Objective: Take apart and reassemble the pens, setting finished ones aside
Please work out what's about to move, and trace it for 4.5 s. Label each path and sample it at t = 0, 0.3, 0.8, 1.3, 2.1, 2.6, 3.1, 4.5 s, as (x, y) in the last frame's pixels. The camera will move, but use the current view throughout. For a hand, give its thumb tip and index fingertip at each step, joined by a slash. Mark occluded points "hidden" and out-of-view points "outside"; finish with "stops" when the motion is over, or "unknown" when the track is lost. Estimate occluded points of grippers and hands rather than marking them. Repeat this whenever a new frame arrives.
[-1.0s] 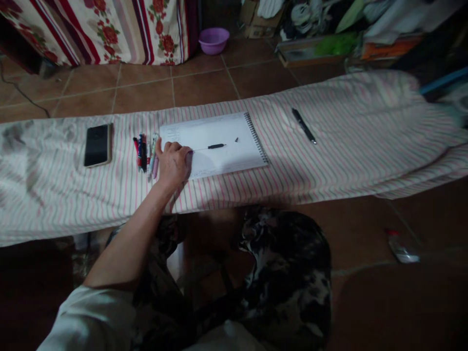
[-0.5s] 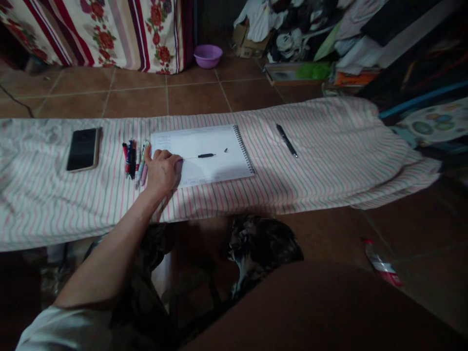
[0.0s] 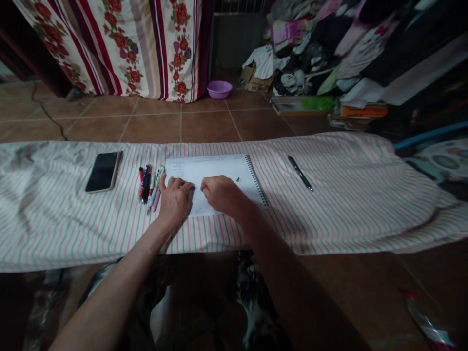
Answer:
left hand: (192, 189)/(195, 189) (191, 190)/(194, 188) (188, 191)/(193, 189) (187, 193)/(192, 190) stops
right hand: (206, 189)/(203, 192) (205, 188)/(202, 190) (214, 186)/(211, 185) (222, 190)/(217, 184) (222, 190)/(217, 185) (221, 190)/(217, 186) (221, 190)/(217, 186) (225, 187)/(220, 185)

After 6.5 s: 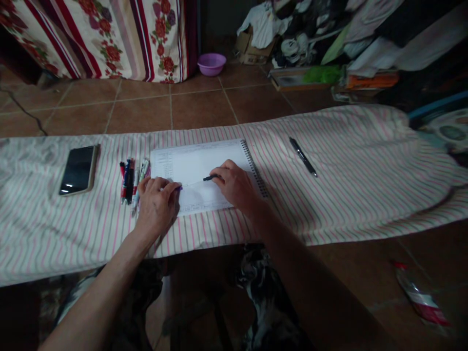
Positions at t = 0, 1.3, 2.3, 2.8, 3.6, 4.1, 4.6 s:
left hand: (176, 190)/(180, 185) (176, 190)/(180, 185) (177, 180)/(180, 180) stops

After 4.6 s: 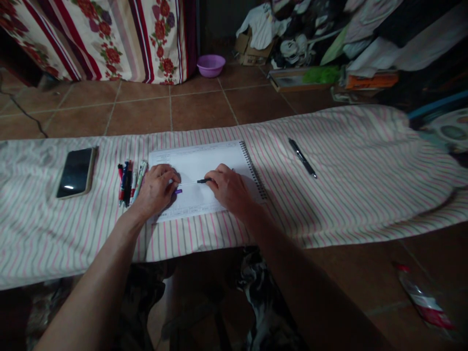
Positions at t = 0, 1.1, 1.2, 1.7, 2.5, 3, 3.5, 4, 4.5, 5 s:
black pen grip section: (205, 180) (205, 179) (205, 180) (205, 177) (203, 175) stops
thin white ink refill: (188, 183) (186, 180) (186, 181) (186, 178) (177, 172) (180, 171) (180, 170) (178, 166) stops
left hand: (174, 183)/(179, 183) (176, 183)/(181, 182) (176, 183)/(181, 182) (174, 179)/(179, 179) (175, 173)/(173, 170) (172, 170)/(169, 166) (173, 170)/(170, 165) (172, 167)/(168, 163) (169, 164)/(166, 158) (171, 164)/(166, 159)
right hand: (209, 181)/(206, 181) (208, 181)/(205, 180) (208, 181)/(204, 180) (207, 178)/(204, 177) (207, 177)/(201, 176) (204, 178)/(196, 175) stops

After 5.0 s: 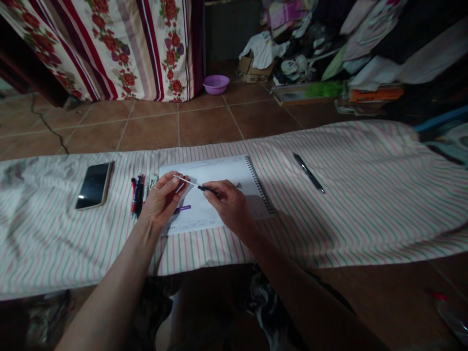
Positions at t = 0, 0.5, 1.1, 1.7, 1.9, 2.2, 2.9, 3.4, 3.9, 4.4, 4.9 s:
black pen grip section: (208, 189) (210, 191) (215, 195) (216, 195) (217, 195) (217, 195) (216, 197) (213, 197) stops
thin white ink refill: (186, 179) (189, 182) (197, 185) (198, 186) (198, 185) (199, 186) (199, 189) (201, 190) stops
left hand: (181, 180)/(176, 175) (184, 180)/(180, 175) (193, 185)/(191, 181) (195, 186)/(193, 182) (196, 186)/(194, 181) (196, 187)/(195, 181) (198, 189)/(195, 186) (199, 192)/(198, 189) stops

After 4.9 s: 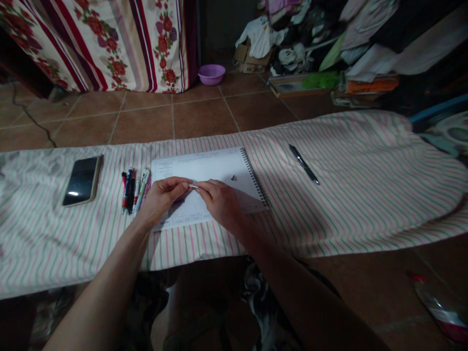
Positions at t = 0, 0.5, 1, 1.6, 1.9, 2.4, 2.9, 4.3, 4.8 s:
black pen grip section: (205, 191) (202, 192) (200, 191) (200, 189) (200, 190) (197, 194) (199, 197) hidden hidden
purple pen barrel: (180, 201) (180, 201) (180, 201) (180, 201) (176, 201) (170, 203) (172, 203) (178, 198) (181, 200)
left hand: (190, 186)/(190, 183) (189, 187)/(189, 184) (187, 188)/(190, 184) (187, 189)/(190, 186) (187, 189)/(188, 185) (173, 208)/(176, 200) (171, 204)/(175, 201) (178, 200)/(180, 197) (181, 201)/(183, 198)
right hand: (198, 189)/(192, 187) (194, 190)/(189, 187) (190, 190)/(190, 187) (190, 190)/(190, 186) (191, 189)/(191, 187) (189, 195)/(189, 196) (192, 199)/(192, 199) (196, 197)/(191, 201) (194, 198)/(186, 192)

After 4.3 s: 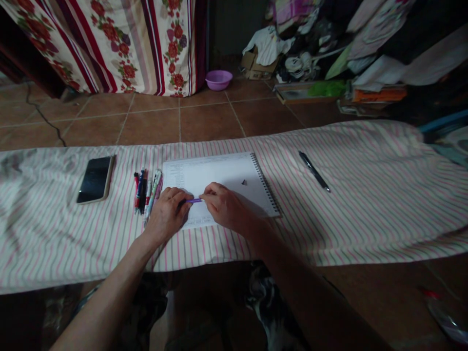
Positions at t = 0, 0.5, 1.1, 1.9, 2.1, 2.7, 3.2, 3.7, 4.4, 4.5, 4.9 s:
black pen grip section: hidden hidden (220, 200) (215, 198) (211, 197) (210, 193) (209, 191) (211, 189) (209, 185) stops
left hand: (190, 203)/(192, 200) (193, 203)/(194, 201) (193, 204)/(196, 200) (196, 203)/(198, 201) (193, 202)/(195, 199) (190, 199)/(193, 197) (193, 200)/(197, 195) (195, 198)/(198, 195) (196, 197)/(199, 193) stops
right hand: (207, 200)/(202, 204) (205, 202)/(197, 195) (215, 204)/(211, 192) (217, 199)/(215, 198) (216, 198)/(214, 198) (214, 193)/(208, 193) (212, 192)/(209, 188) (212, 187)/(212, 188) (209, 183)/(210, 185) stops

